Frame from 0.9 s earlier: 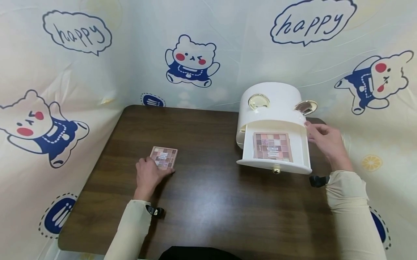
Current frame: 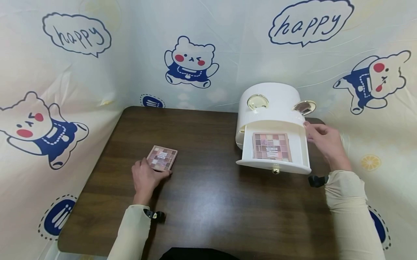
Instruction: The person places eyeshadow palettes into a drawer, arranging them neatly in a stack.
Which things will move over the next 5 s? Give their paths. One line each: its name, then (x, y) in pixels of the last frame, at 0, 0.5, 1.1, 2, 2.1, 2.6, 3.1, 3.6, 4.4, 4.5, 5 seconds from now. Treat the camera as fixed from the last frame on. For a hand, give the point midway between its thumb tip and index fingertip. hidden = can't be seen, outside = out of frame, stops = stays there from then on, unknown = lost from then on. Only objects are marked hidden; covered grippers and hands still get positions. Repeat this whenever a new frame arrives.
pink eyeshadow palette: (162, 158) (165, 148) (179, 141) (219, 135) (224, 136) (246, 137) (263, 141) (272, 142) (276, 143) stops
left hand: (151, 167) (152, 155) (164, 149) (202, 139) (206, 139) (228, 137) (243, 139) (255, 139) (260, 141) (261, 141) (259, 135)

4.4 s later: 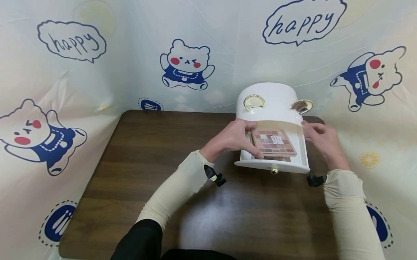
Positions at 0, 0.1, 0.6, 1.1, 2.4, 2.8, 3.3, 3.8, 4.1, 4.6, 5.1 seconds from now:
pink eyeshadow palette: (273, 143) (273, 143) (271, 145) (271, 145) (271, 145) (271, 145) (271, 145) (273, 144) (274, 139) (272, 131) (272, 124)
white drawer with gold knob: (272, 152) (272, 152) (272, 152) (272, 152) (272, 152) (272, 152) (272, 151) (274, 150) (275, 146) (275, 139) (273, 132)
left hand: (257, 141) (258, 142) (256, 136) (250, 132) (266, 182) (267, 176) (269, 171) (270, 169) (273, 163) (271, 152) (269, 141)

